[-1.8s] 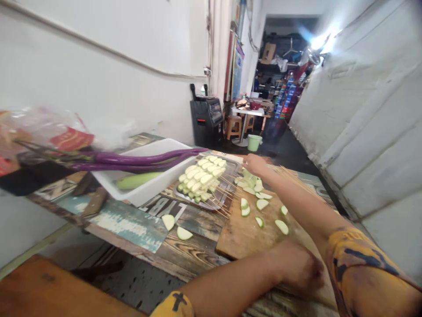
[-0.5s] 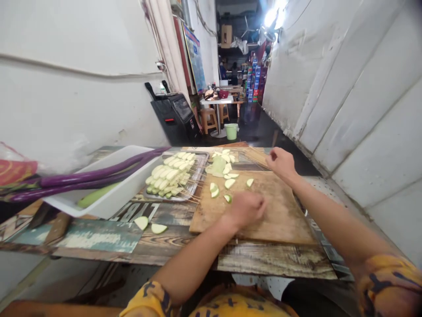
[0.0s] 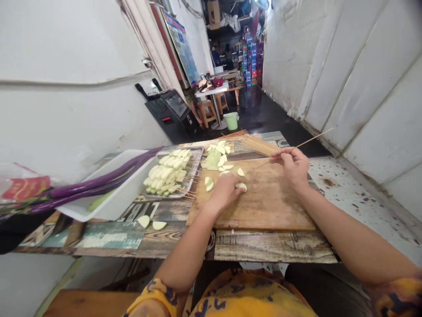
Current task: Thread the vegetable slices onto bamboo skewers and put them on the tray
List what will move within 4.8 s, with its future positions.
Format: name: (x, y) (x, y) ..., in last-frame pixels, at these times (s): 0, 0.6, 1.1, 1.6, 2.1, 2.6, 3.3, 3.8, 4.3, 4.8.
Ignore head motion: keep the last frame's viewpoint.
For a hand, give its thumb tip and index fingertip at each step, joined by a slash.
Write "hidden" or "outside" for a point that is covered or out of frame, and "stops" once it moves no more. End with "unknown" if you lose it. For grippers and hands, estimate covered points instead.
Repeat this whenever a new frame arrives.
bamboo skewer: (295, 147) (273, 175) (270, 179) (261, 175) (248, 181) stops
large half-moon zucchini slice: (224, 173) (224, 173) (224, 173) (224, 161) (221, 160) (222, 160) (225, 160) stops
left hand: (245, 188)/(244, 184) (215, 178)/(208, 177) (227, 174)/(217, 177) (228, 160)/(228, 160) (220, 157)/(221, 158) (222, 157)/(223, 159) (225, 157)/(225, 160) stops
right hand: (282, 155)/(278, 154) (267, 161)/(262, 162) (259, 168)/(256, 170) (255, 172)/(250, 174) (247, 183)/(242, 187) (247, 182)/(243, 190) (247, 179)/(245, 185) (248, 183)/(244, 186) (245, 178)/(243, 184) (246, 179)/(243, 186)

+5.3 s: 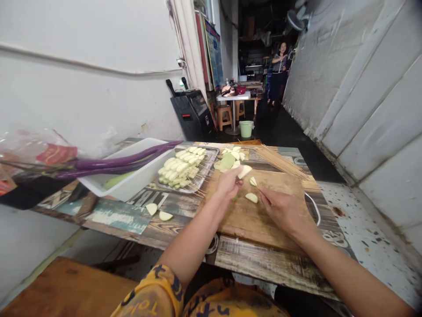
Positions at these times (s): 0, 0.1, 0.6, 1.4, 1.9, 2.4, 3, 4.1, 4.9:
bamboo skewer: (260, 191) (260, 192) (260, 192) (260, 191) (261, 191) (262, 188) (263, 187) (280, 176) (266, 183)
large half-moon zucchini slice: (245, 171) (244, 171) (237, 166) (243, 170) (245, 171) (247, 169) (254, 176) (279, 171) (264, 178)
half-moon zucchini slice: (253, 181) (253, 181) (253, 181) (253, 181) (253, 181) (253, 181) (253, 181) (253, 181) (242, 163)
left hand: (245, 166)/(242, 168) (244, 167)/(242, 168) (235, 163)/(234, 163) (243, 166)/(241, 167) (246, 166)/(244, 167) (247, 166)/(246, 167) (254, 169)/(255, 173) (249, 169)/(246, 166) (249, 166)/(246, 162)
right hand: (262, 194)/(257, 191) (262, 194)/(258, 192) (261, 194)/(254, 197) (259, 192)/(254, 196) (260, 188)/(257, 195) (260, 191)/(257, 195) (260, 183)/(255, 190) (280, 176)/(273, 178) (268, 184)/(260, 188)

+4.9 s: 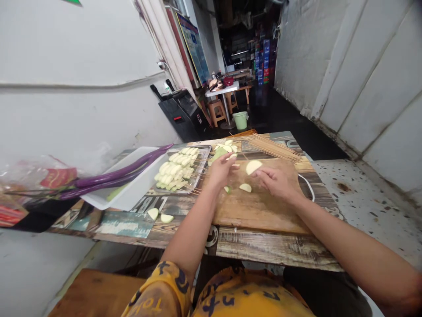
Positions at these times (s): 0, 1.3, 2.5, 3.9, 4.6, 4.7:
large half-moon zucchini slice: (253, 166) (255, 175) (251, 175) (252, 170) (256, 166) (254, 167)
half-moon zucchini slice: (232, 156) (223, 158) (223, 158) (246, 162) (251, 159) (250, 160)
half-moon zucchini slice: (214, 178) (214, 178) (214, 178) (214, 178) (214, 168) (215, 167)
left hand: (239, 157)/(236, 154) (221, 156)/(223, 155) (220, 157)/(222, 156) (240, 158)/(244, 159) (222, 177)/(222, 178) (223, 169)/(224, 172)
right hand: (258, 172)/(252, 177) (261, 179)/(259, 187) (258, 184)/(260, 189) (256, 176)/(253, 181) (260, 173)/(255, 177) (258, 173)/(254, 178)

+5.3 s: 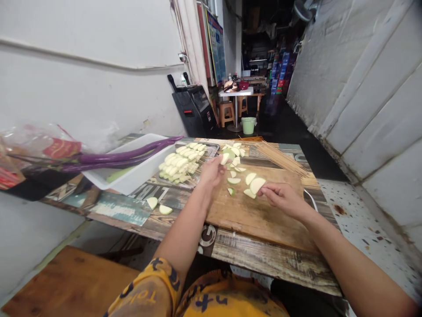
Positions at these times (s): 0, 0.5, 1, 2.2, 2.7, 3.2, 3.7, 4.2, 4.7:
bamboo skewer: (258, 186) (257, 186) (256, 188) (250, 193) (249, 189) (259, 179) (269, 175) (264, 178) (253, 186)
large half-moon zucchini slice: (257, 184) (256, 185) (255, 186) (249, 191) (248, 185) (258, 176) (269, 172) (263, 174) (252, 184)
half-moon zucchini slice: (251, 178) (250, 179) (249, 179) (244, 183) (244, 177) (255, 168) (267, 164) (261, 166) (247, 175)
half-moon zucchini slice: (225, 158) (226, 158) (229, 159) (234, 165) (237, 168) (251, 161) (265, 157) (257, 159) (241, 168)
half-moon zucchini slice: (234, 180) (234, 180) (234, 180) (234, 180) (234, 180) (234, 180) (234, 180) (228, 163) (223, 164)
left hand: (225, 155)/(225, 157) (224, 154)/(226, 157) (228, 154)/(229, 158) (230, 157)/(234, 159) (234, 160)/(237, 161) unknown
right hand: (262, 190)/(259, 198) (262, 191)/(258, 198) (259, 192)/(256, 199) (252, 202)/(251, 205) (249, 191)/(246, 196) (259, 183)/(254, 187) (269, 178)/(263, 182) (264, 181)/(259, 186) (256, 192)/(251, 197)

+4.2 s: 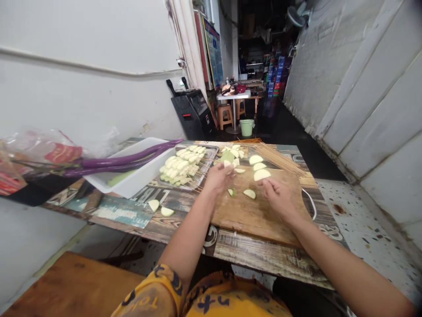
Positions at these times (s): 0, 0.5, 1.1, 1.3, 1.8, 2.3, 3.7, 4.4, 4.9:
bamboo skewer: (263, 178) (253, 186) (255, 185) (250, 189) stops
large half-moon zucchini slice: (262, 174) (251, 184) (253, 183) (249, 188) stops
half-moon zucchini slice: (259, 166) (246, 176) (249, 174) (243, 181) stops
half-moon zucchini slice: (256, 159) (241, 169) (243, 167) (237, 175) (237, 176) (237, 175) stops
half-moon zucchini slice: (228, 164) (224, 165) (222, 158) (219, 160) (220, 160) (220, 160) (224, 162) stops
left hand: (234, 166)/(231, 165) (226, 160)/(224, 160) (222, 158)/(221, 158) (221, 158)/(220, 158) (220, 159)/(221, 157) (220, 159)/(221, 158) (223, 159)/(222, 158) (224, 159)/(224, 158) (226, 160)/(225, 156)
right hand: (263, 181)/(258, 186) (255, 192)/(251, 197) (257, 191)/(252, 195) (254, 194)/(250, 199) stops

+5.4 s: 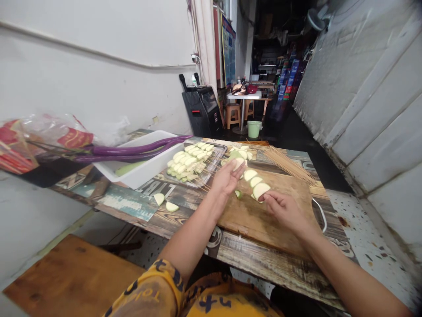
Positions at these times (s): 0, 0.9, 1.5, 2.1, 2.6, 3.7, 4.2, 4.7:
bamboo skewer: (262, 192) (261, 192) (281, 178) (282, 179) (264, 190) (277, 181) (276, 182) (262, 191)
large half-moon zucchini slice: (261, 189) (260, 190) (281, 175) (282, 175) (263, 188) (276, 179) (275, 179) (261, 190)
half-moon zucchini slice: (256, 181) (256, 181) (279, 166) (279, 166) (257, 180) (273, 170) (271, 170) (255, 182)
half-moon zucchini slice: (250, 174) (251, 174) (276, 159) (277, 159) (251, 174) (270, 163) (268, 164) (248, 175)
half-moon zucchini slice: (239, 164) (244, 166) (272, 153) (273, 152) (243, 169) (264, 158) (262, 158) (240, 171)
half-moon zucchini slice: hidden (257, 198) (257, 198) (262, 191) (232, 161) (260, 191) (260, 191) hidden
small green zucchini slice: (238, 194) (238, 194) (238, 194) (238, 194) (238, 194) hidden hidden (231, 158)
left hand: (236, 162)/(236, 160) (242, 163)/(242, 161) (256, 176)/(256, 170) (261, 191)/(262, 187) (232, 159)/(233, 155) (238, 199)/(240, 195) (240, 192)/(245, 190) (234, 157)/(232, 155)
right hand: (264, 197)/(261, 203) (263, 197)/(259, 202) (281, 183)/(274, 186) (283, 184)/(275, 186) (268, 195)/(262, 199) (278, 184)/(272, 188) (277, 185)/(271, 189) (267, 197)/(261, 202)

